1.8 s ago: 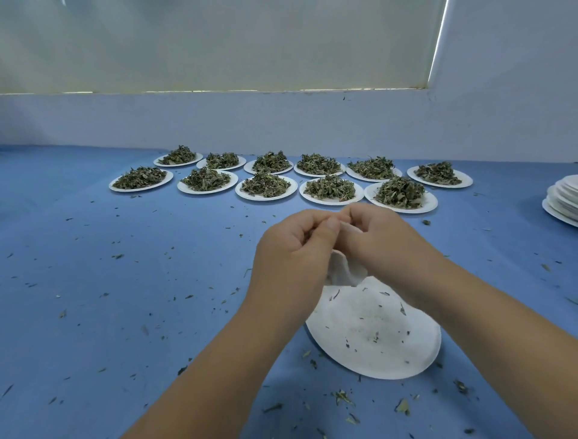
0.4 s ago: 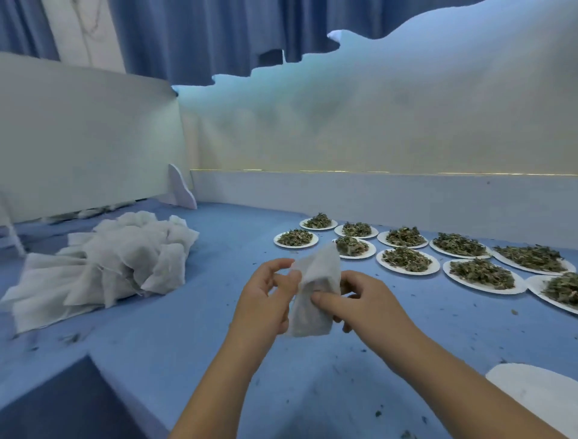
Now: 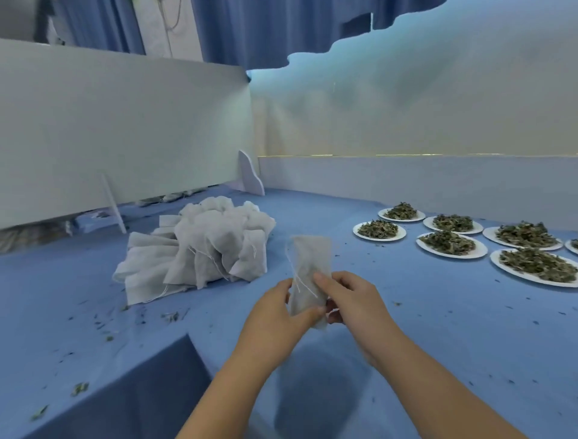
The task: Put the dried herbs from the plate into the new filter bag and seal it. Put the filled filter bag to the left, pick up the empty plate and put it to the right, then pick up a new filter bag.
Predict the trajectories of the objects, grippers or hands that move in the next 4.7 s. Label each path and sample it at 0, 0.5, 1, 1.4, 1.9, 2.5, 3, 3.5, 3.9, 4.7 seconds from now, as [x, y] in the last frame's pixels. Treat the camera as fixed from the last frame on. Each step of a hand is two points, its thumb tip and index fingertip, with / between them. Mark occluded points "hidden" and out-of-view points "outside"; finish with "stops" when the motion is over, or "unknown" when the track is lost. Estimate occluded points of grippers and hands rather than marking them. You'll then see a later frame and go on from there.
filled white filter bag: [310, 276] [239, 254] [241, 249] [253, 252] [253, 252] hidden hidden hidden hidden hidden
left hand: [324, 307]/[317, 292] [236, 269]/[228, 267] [235, 266]/[216, 267] [283, 272]/[290, 267] outside outside outside outside outside outside
right hand: [316, 277]/[316, 293] [322, 277]/[309, 292] [317, 284]/[306, 294] [321, 298]/[312, 306] outside outside outside outside unknown

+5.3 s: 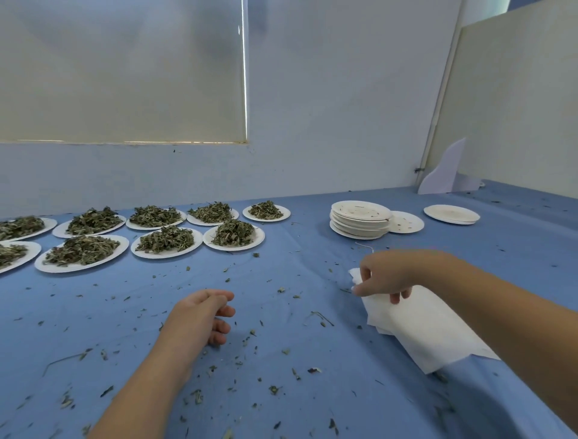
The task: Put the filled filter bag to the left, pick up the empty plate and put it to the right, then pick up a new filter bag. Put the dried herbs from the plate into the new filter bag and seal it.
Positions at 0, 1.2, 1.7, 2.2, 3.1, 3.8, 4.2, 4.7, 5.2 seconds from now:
new white drawstring filter bag: [424, 321] [248, 300] [133, 296] [138, 290] [140, 298] [79, 303] [44, 306] [82, 287] [93, 284]
white paper plate of herbs: [234, 237] [234, 237] [234, 237] [234, 237] [239, 237] [210, 338] [201, 346] [154, 357] [154, 357]
dried green herbs: [234, 233] [234, 233] [234, 233] [234, 233] [239, 232] [210, 330] [203, 338] [166, 346] [166, 346]
left hand: [222, 298]/[234, 297] [207, 257]/[232, 264] [123, 297]/[125, 313] [126, 297]/[127, 315] [123, 302]/[139, 307] [71, 294]/[83, 296] [42, 300]/[62, 295] [110, 281]/[98, 313] [130, 287]/[114, 303]
right hand: [354, 290]/[369, 287] [257, 261]/[228, 239] [264, 259]/[265, 262] [267, 238]/[267, 247] [269, 245]/[267, 244] [252, 312]/[254, 310] [248, 317]/[256, 318] [164, 275]/[163, 275] [141, 283]/[127, 257]

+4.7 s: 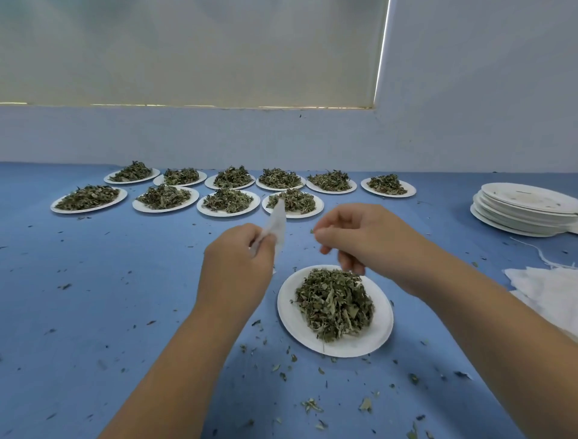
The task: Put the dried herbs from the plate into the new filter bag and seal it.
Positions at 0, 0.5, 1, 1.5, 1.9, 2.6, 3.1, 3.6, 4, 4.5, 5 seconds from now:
new white drawstring filter bag: [274, 231] [278, 231] [279, 252] [271, 235] [268, 239] [280, 252] [291, 267] [296, 265] [303, 266] [308, 270] [308, 281]
dried green herbs: [334, 302] [334, 302] [334, 302] [334, 302] [334, 302] [334, 302] [317, 314] [319, 312] [321, 307] [324, 307] [318, 311]
left hand: [267, 230]/[257, 256] [282, 239]/[270, 250] [275, 242]/[262, 250] [247, 235]/[259, 230] [245, 239]/[263, 237] [257, 243]/[271, 247] [271, 251]/[282, 260] [278, 248]/[285, 258] [291, 252]/[299, 251] [304, 259]/[317, 258] [304, 258]/[317, 263]
right hand: [316, 233]/[314, 233] [289, 237]/[278, 211] [297, 235]/[275, 203] [281, 232]/[281, 212] [320, 250]/[347, 267] [301, 290]/[313, 274] [310, 299]/[300, 286] [321, 292]/[310, 292] [321, 273]/[319, 273] [311, 272]/[315, 256] [311, 274]/[304, 273]

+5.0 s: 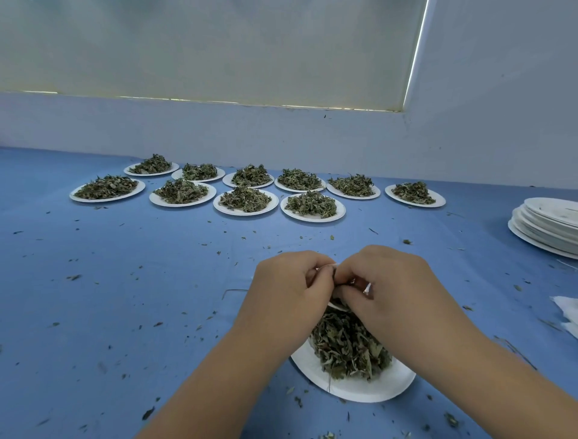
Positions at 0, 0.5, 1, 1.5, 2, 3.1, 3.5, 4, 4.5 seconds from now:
new white drawstring filter bag: [332, 294] [326, 270] [321, 262] [327, 268] [315, 262] [323, 270] [344, 283] [342, 288] [345, 293]
dried green herbs: [348, 333] [342, 340] [342, 340] [342, 340] [342, 340] [357, 331] [360, 334] [354, 340] [356, 340]
left hand: [328, 267]/[344, 274] [315, 252]/[329, 258] [306, 245]/[319, 253] [319, 254]/[332, 261] [295, 243]/[310, 247] [303, 248]/[312, 248] [331, 258]/[338, 261] [334, 262]/[344, 270] [337, 265]/[349, 270]
right hand: [335, 285]/[329, 284] [335, 267]/[334, 269] [335, 286]/[325, 273] [308, 310]/[314, 298] [363, 315]/[349, 284] [361, 293]/[353, 288] [346, 285]/[341, 255] [342, 286]/[345, 290] [346, 281]/[348, 279]

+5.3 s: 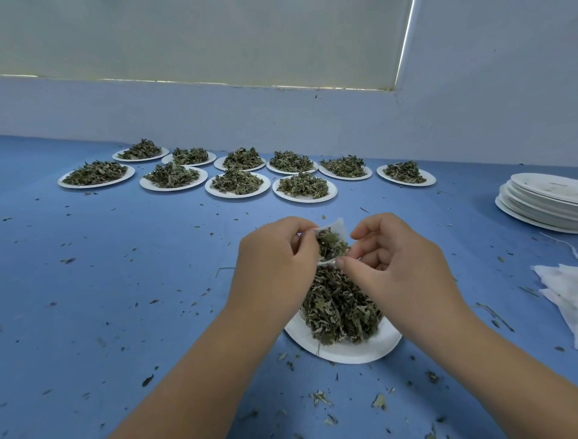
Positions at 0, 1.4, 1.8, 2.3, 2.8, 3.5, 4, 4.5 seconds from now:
new white drawstring filter bag: [331, 243] [288, 228] [297, 233] [294, 232] [306, 242] [338, 264] [332, 257] [323, 252]
dried green herbs: [340, 306] [316, 297] [311, 302] [325, 309] [348, 292] [353, 303] [349, 308] [346, 314]
left hand: [310, 228]/[323, 231] [265, 202]/[284, 206] [270, 210]/[285, 211] [268, 208]/[283, 208] [285, 217]/[294, 214] [329, 241]/[343, 242] [321, 234]/[336, 236] [310, 227]/[325, 232]
right hand: [335, 261]/[351, 241] [293, 302]/[296, 268] [304, 295]/[309, 296] [310, 278]/[302, 273] [343, 252]/[339, 237] [334, 260]/[333, 242] [335, 261]/[339, 247] [331, 248]/[328, 231]

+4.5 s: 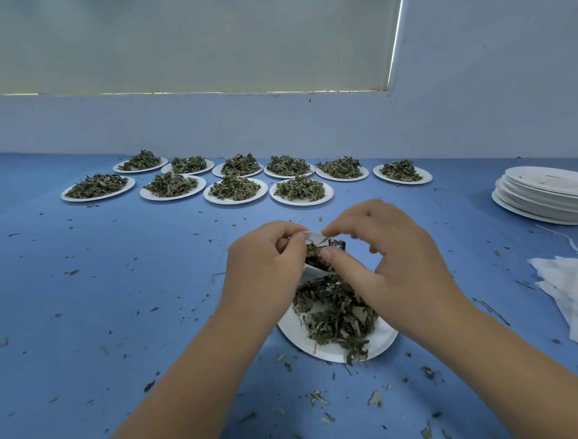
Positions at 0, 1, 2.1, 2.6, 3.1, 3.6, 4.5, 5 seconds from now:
new white drawstring filter bag: [316, 253] [326, 260] [319, 254] [302, 250] [304, 254] [306, 254] [303, 255] [306, 262]
dried green herbs: [338, 310] [338, 310] [338, 310] [338, 310] [338, 310] [329, 314] [323, 302] [325, 305]
left hand: [302, 230]/[317, 235] [318, 238]/[334, 239] [313, 232]/[328, 236] [283, 220]/[299, 222] [282, 223]/[297, 226] [283, 223]/[298, 223] [282, 227]/[290, 221] [289, 230]/[297, 226]
right hand: [322, 249]/[319, 233] [328, 261]/[313, 254] [308, 286]/[299, 275] [342, 273]/[333, 259] [349, 365]/[316, 288] [336, 329]/[314, 308] [347, 302]/[330, 285] [340, 298]/[333, 289]

